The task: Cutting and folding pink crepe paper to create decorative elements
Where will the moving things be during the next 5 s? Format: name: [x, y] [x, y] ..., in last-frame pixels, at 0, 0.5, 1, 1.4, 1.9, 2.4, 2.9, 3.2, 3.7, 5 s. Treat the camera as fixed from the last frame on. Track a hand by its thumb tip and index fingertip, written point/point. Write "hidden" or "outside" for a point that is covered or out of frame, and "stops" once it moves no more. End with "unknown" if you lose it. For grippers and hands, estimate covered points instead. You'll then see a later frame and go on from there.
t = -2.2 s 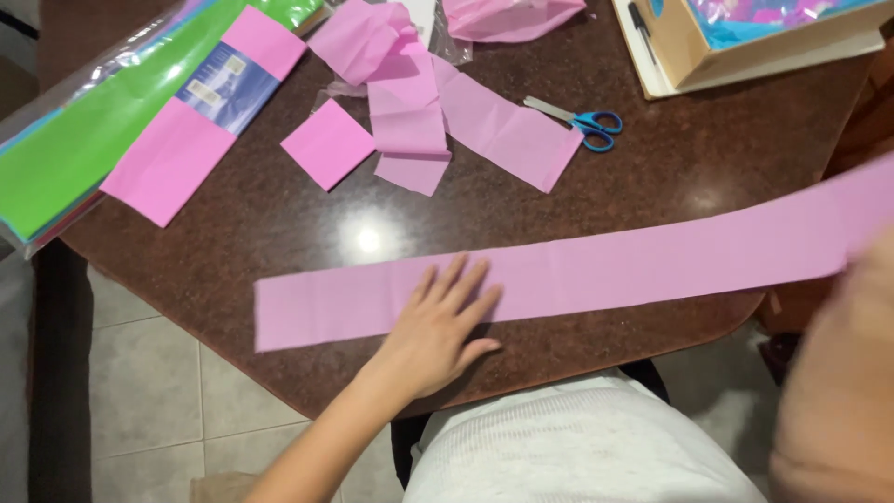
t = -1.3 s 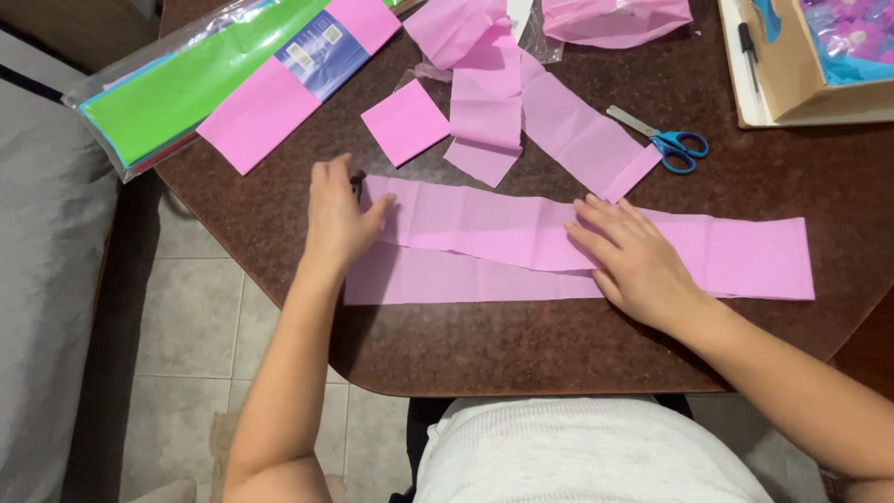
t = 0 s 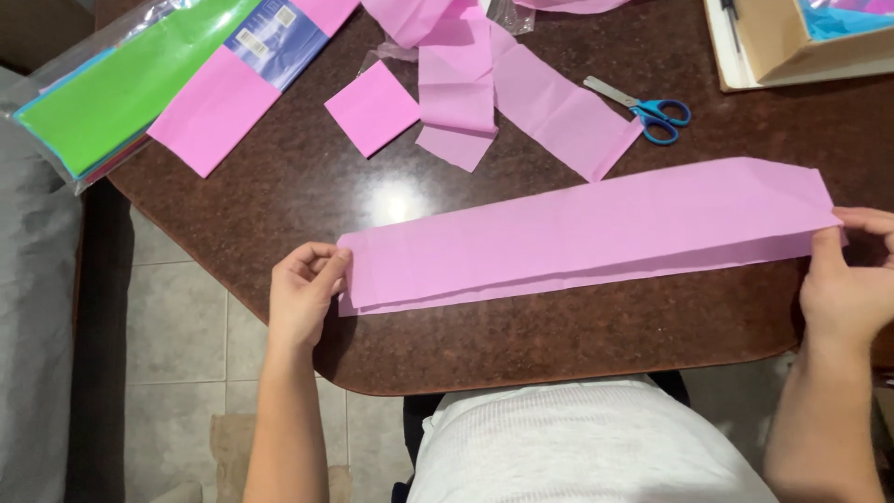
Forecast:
long pink crepe paper strip: [587, 235] [587, 245] [582, 246] [580, 248] [560, 251] [552, 250] [544, 257] [537, 258] [544, 244] [535, 244]
left hand: [346, 251]/[342, 258] [342, 257]/[333, 252] [340, 262]/[330, 262] [339, 257]/[328, 250] [424, 301]/[424, 249] [412, 302]/[415, 251] [405, 303]/[409, 253] [403, 305]/[405, 253] stops

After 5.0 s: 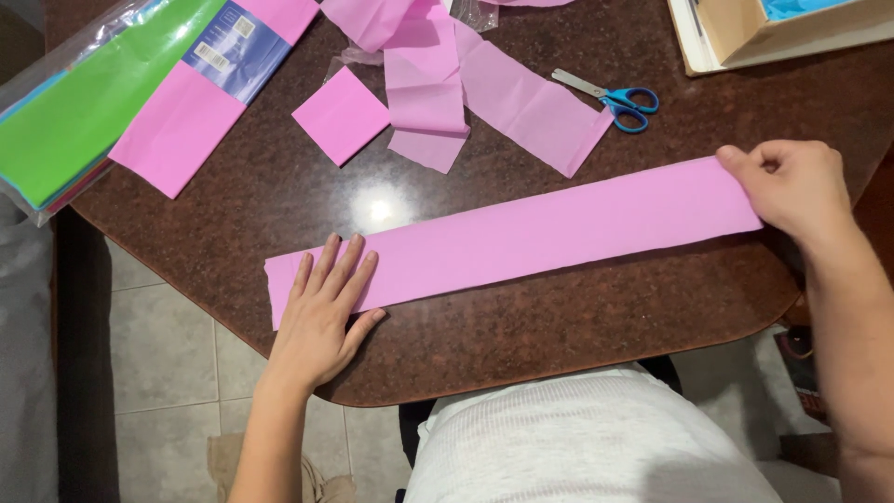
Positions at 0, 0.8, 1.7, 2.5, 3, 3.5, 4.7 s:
long pink crepe paper strip: [510, 239] [504, 231] [460, 215] [509, 236] [500, 232] [506, 233] [518, 248]
left hand: [383, 312]/[375, 253] [390, 280]/[382, 227] [658, 129]/[658, 138] [662, 91]/[671, 73] [272, 272]/[269, 249] [282, 271]/[251, 266] [265, 282]/[260, 278]
right hand: [724, 151]/[743, 184] [717, 167]/[732, 177] [698, 199]/[715, 178] [719, 162]/[724, 167] [699, 221]/[714, 168] [706, 158]/[718, 156] [703, 204]/[706, 168]

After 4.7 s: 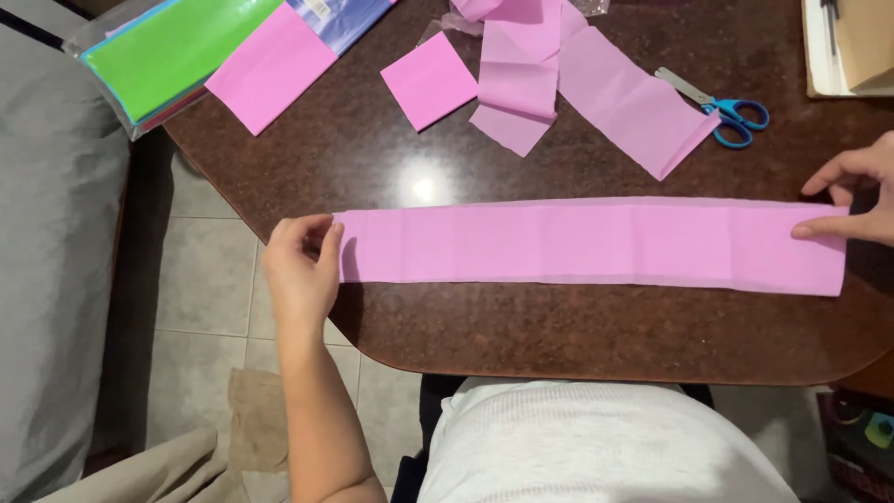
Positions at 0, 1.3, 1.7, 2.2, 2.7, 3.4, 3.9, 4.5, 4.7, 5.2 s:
long pink crepe paper strip: [590, 242] [573, 255] [570, 254] [566, 255] [535, 259] stops
left hand: [336, 226]/[332, 222] [353, 235]/[338, 221] [349, 232]/[333, 220] [347, 232]/[331, 220] [317, 220]/[311, 218] [307, 219]/[300, 218] [309, 223]/[290, 213] [306, 226]/[287, 215] [305, 229]/[287, 218] [304, 229]/[275, 223]
right hand: [797, 233]/[811, 196] [804, 260]/[811, 244] [828, 236]/[809, 232] [801, 282]/[802, 264] [771, 266]/[775, 268] [753, 260]/[767, 264] [751, 260]/[768, 263] [749, 259]/[783, 262] [750, 259]/[780, 262] [746, 262]/[769, 224]

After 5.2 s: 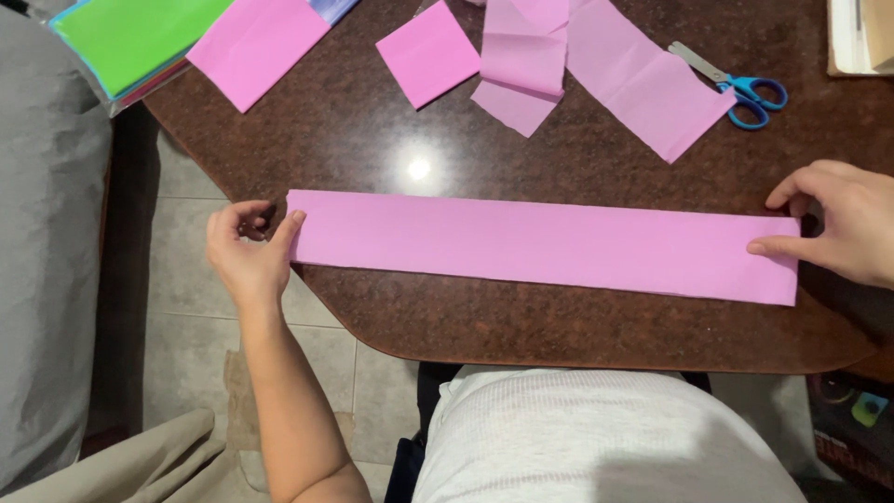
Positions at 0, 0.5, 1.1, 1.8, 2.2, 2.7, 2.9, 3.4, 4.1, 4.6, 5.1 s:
long pink crepe paper strip: [542, 245] [509, 234] [524, 229] [520, 221] [516, 257] [530, 258] [531, 259] [536, 260] [538, 261] [546, 262] [547, 264]
blue-handled scissors: [732, 85] [732, 85] [732, 85] [732, 85] [727, 87] [882, 279] [852, 349] [803, 337] [786, 334] [786, 336] [778, 339]
left hand: [298, 213]/[267, 207] [647, 265]/[684, 232] [685, 333]/[745, 267] [715, 288]/[753, 182] [681, 228]/[689, 205] [662, 215]/[671, 204] [669, 220]/[672, 207] [673, 237]/[698, 213] [677, 252]/[701, 227] [686, 270]/[681, 264] [683, 288]/[694, 274]
right hand: [753, 249]/[778, 211] [749, 251]/[783, 212] [749, 252]/[780, 266] [762, 264]/[768, 261] [752, 107]/[764, 91] outside/[838, 330] outside/[820, 410] [852, 386]/[782, 394] [829, 385]/[778, 397] [841, 388]/[781, 395] [852, 389]/[780, 400]

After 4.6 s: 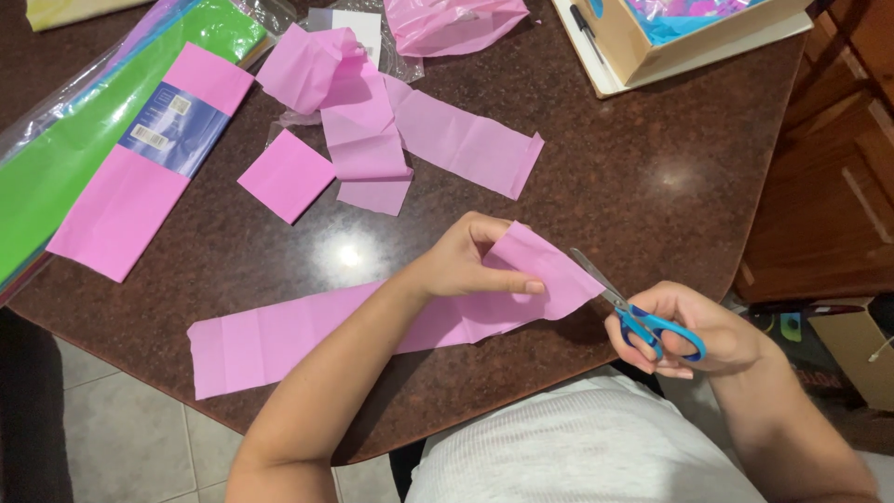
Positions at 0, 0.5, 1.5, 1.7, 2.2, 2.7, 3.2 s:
blue-handled scissors: [631, 313] [627, 318] [620, 321] [620, 328] [614, 330] [626, 305] [632, 185]
left hand: [540, 289]/[535, 285] [542, 304]/[547, 290] [552, 325]/[573, 304] [551, 324]/[561, 312] [559, 335]/[556, 327] [563, 329]/[568, 316] [558, 278]/[558, 264]
right hand: [673, 342]/[655, 361] [678, 340]/[656, 366] [672, 334]/[651, 371] [669, 347]/[655, 374] [657, 347]/[643, 372] [665, 328]/[653, 346] [636, 204]/[647, 189]

